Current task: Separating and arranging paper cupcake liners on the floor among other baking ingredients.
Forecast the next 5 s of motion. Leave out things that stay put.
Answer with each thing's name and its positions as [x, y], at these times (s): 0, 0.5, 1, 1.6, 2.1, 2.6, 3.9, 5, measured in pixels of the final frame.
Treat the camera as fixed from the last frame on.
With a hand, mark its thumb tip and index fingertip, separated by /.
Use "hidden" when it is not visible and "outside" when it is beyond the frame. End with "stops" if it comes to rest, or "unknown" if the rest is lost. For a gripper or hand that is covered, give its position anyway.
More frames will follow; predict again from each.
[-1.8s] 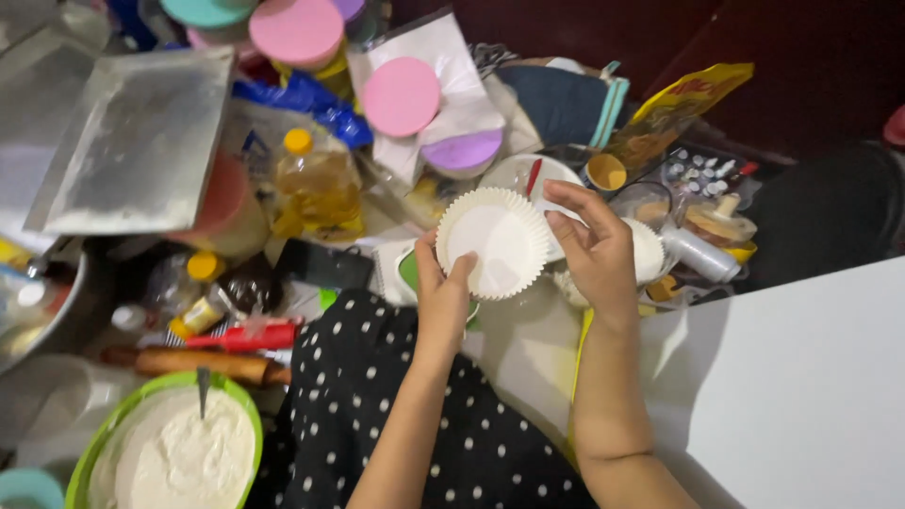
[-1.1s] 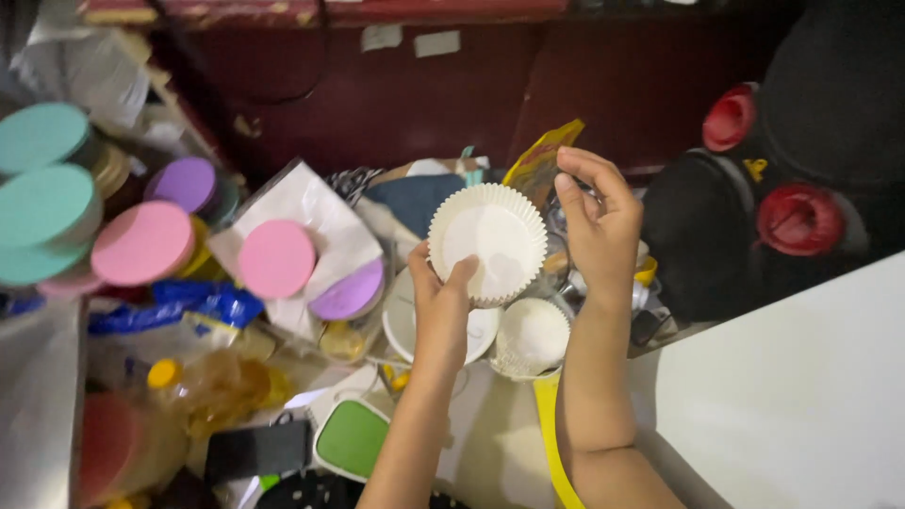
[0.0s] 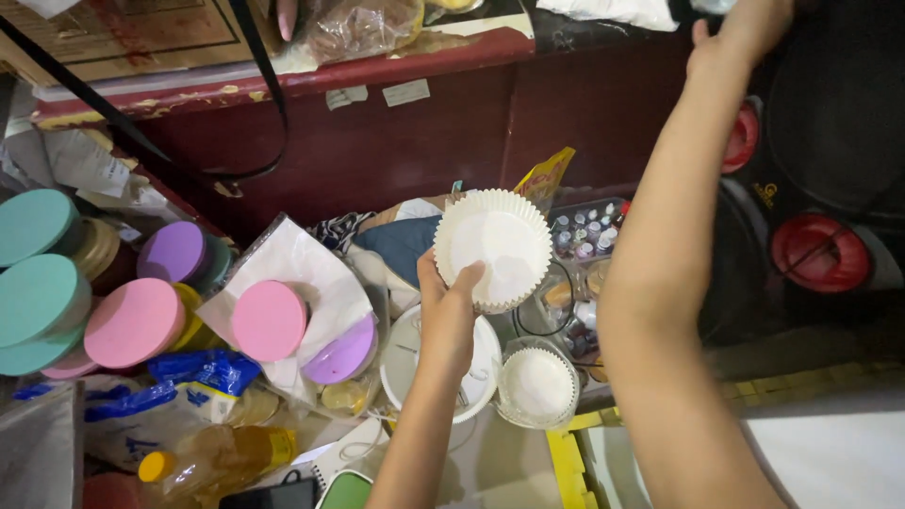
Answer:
stack of white cupcake liners: [492, 250] [549, 271] [383, 360] outside outside outside outside outside
plastic sleeve of green cupcake liners: [714, 6] [770, 111] [515, 245] outside outside hidden outside outside
left hand: [473, 269]/[447, 243] [530, 293]/[492, 259] [361, 408]/[324, 362] outside outside outside outside outside
right hand: outside [783, 138]/[813, 124] [574, 313]/[574, 306] outside outside outside outside outside

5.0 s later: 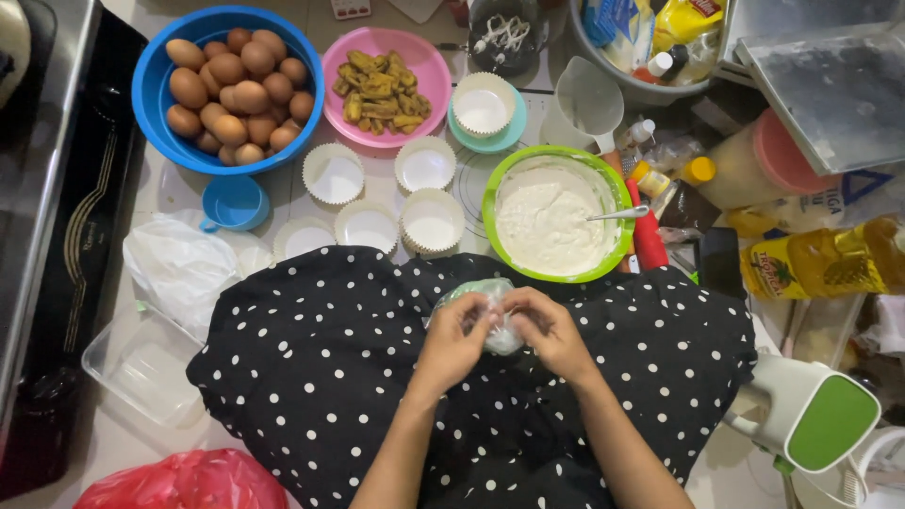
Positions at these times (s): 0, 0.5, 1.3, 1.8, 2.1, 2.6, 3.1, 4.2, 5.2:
plastic sleeve of green cupcake liners: [481, 314] [493, 334] [528, 339] [553, 339] [564, 344] [569, 408] [554, 407] stops
small stack of green patterned cupcake liners: hidden hidden hidden hidden hidden [675, 316] [521, 322] [524, 323] [527, 318]
left hand: [500, 320]/[498, 312] [469, 318]/[471, 339] [513, 386]/[509, 298] [542, 376]/[538, 298] [544, 380]/[553, 302] [531, 407]/[535, 346] [490, 320]/[505, 304] [489, 329]/[511, 300] [498, 340]/[517, 290]
right hand: [511, 320]/[501, 316] [528, 357]/[522, 355] [521, 354]/[525, 331] [540, 351]/[539, 351] [553, 353]/[552, 348] [714, 379]/[708, 357] [551, 322]/[549, 304] [561, 311]/[539, 295] [561, 303]/[537, 288]

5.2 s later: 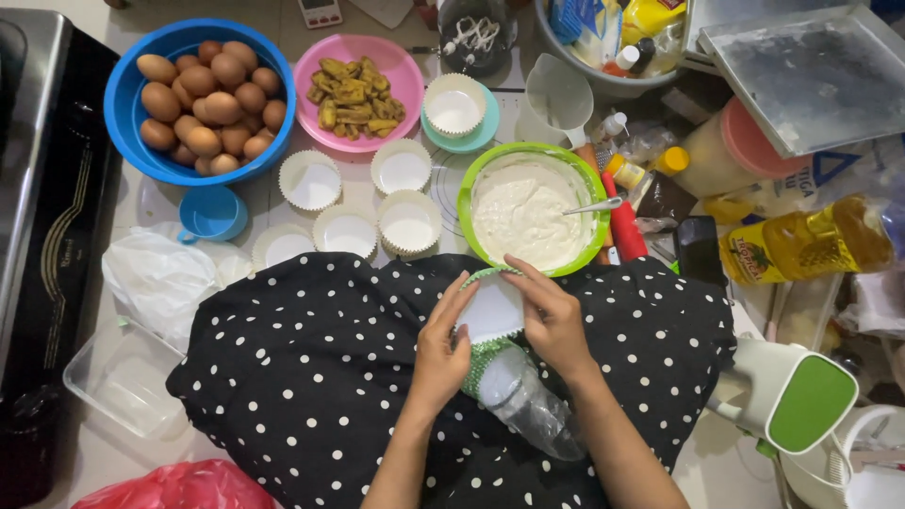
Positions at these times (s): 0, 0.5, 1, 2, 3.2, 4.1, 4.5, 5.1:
plastic sleeve of green cupcake liners: [519, 396] [519, 396] [519, 396] [519, 396] [519, 396] [519, 396] [501, 368] [502, 373]
small stack of green patterned cupcake liners: [491, 307] [485, 291] [489, 305] [484, 322] [500, 293] [455, 286] [452, 284] [463, 289]
left hand: [464, 330]/[479, 280] [493, 318]/[453, 266] [476, 334]/[464, 279] [455, 331]/[462, 307] [455, 298]/[454, 278] [422, 289]/[421, 276] [422, 289]/[419, 275] [431, 294]/[427, 277]
right hand: [524, 291]/[499, 277] [501, 302]/[498, 270] [505, 299]/[513, 265] [526, 307]/[513, 296] [542, 289]/[537, 275] [509, 344]/[501, 290] [500, 378]/[482, 322] [504, 349]/[499, 311]

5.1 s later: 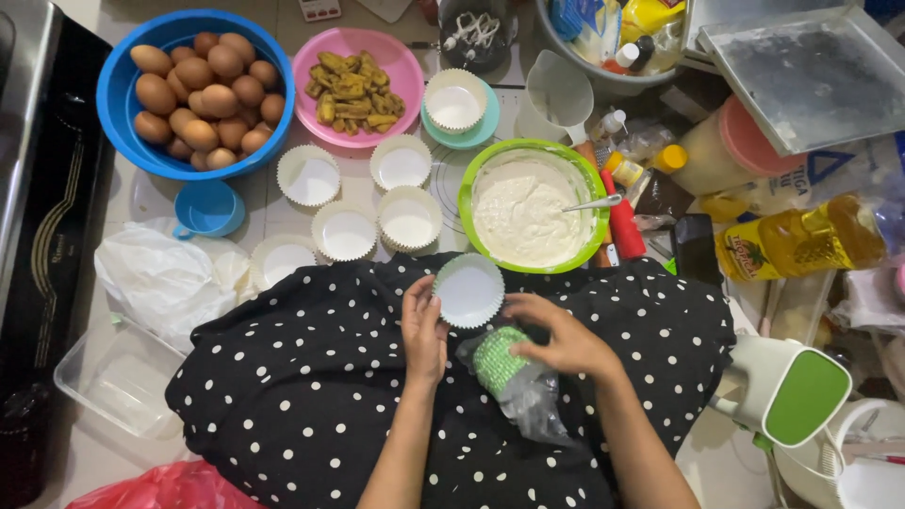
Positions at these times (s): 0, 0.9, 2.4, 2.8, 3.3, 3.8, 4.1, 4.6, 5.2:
small stack of green patterned cupcake liners: [468, 290] [474, 305] [477, 318] [491, 314] [469, 303] stops
left hand: [437, 296]/[432, 278] [433, 294]/[453, 290] [452, 308]/[454, 274] [469, 333]/[476, 285] [424, 291]/[441, 269] [427, 296]/[439, 271] [440, 300]/[441, 275] [426, 296]/[441, 277] [427, 298]/[430, 272]
right hand: [512, 351]/[506, 313] [506, 287]/[490, 281] [492, 306]/[496, 274] [522, 285]/[510, 282] [511, 286]/[501, 272] [498, 305]/[497, 279] [498, 301]/[497, 275] [516, 293]/[500, 276] [495, 303]/[494, 279]

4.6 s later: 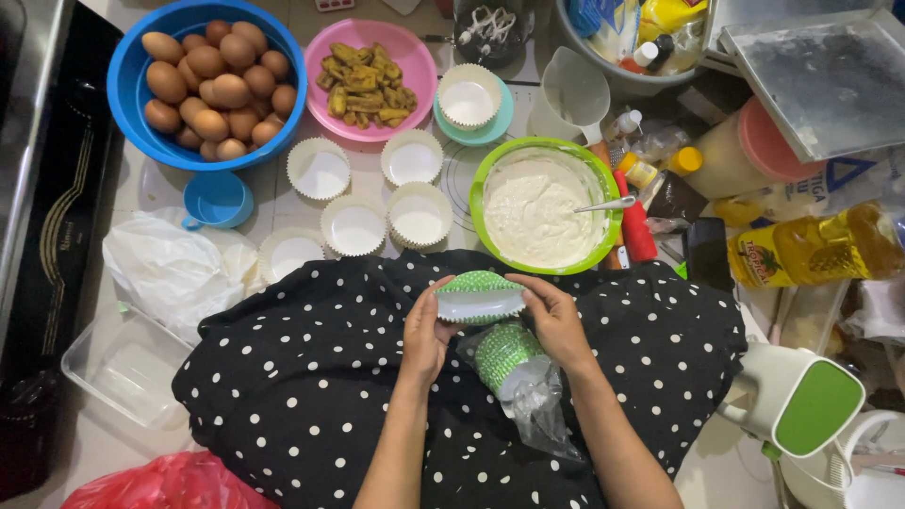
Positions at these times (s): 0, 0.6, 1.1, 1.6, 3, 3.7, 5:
small stack of green patterned cupcake liners: [479, 298] [475, 300] [483, 285] [462, 287] [453, 305] [439, 306] [443, 296]
left hand: [434, 294]/[449, 275] [435, 296]/[438, 270] [440, 295]/[434, 282] [442, 300]/[428, 273] [430, 314]/[424, 279] [416, 308]/[409, 288] [373, 257]/[370, 248]
right hand: [526, 293]/[509, 276] [503, 303]/[503, 279] [515, 294]/[520, 271] [485, 306]/[493, 269] [476, 295]/[473, 277] [464, 302]/[463, 288] [426, 233]/[418, 225]

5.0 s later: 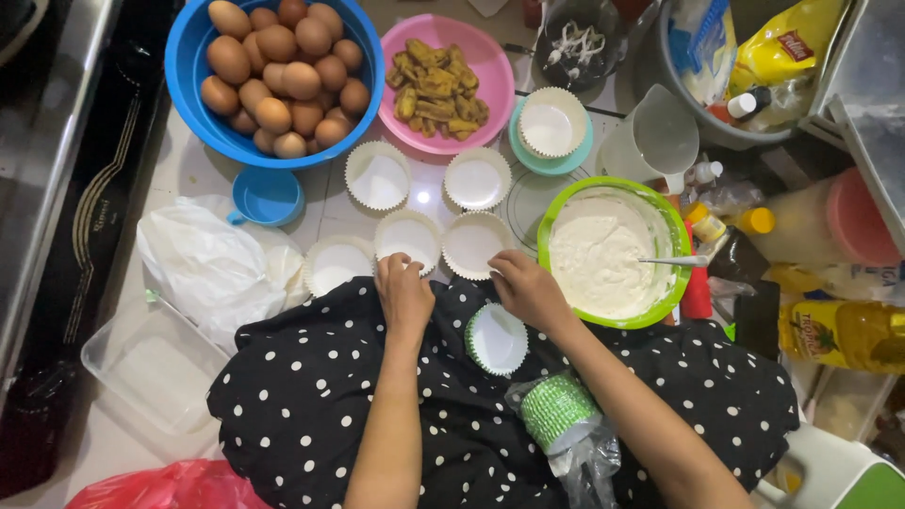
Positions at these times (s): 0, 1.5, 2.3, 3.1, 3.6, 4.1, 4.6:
stack of white cupcake liners: [478, 245] [409, 237] [458, 242] [476, 242] [470, 242] stops
white paper cupcake liner: [341, 266] [341, 266] [388, 238] stops
left hand: [425, 283]/[423, 273] [387, 277]/[384, 274] [378, 269]/[388, 261] [431, 266]/[410, 252] [450, 268]/[424, 255] [450, 275]/[433, 251] [382, 264]/[349, 249]
right hand: [496, 275]/[490, 266] [439, 228]/[441, 209] [493, 241]/[494, 231] [518, 240]/[517, 227] [510, 244]/[509, 237] [505, 251]/[499, 234] [498, 245]/[496, 228]

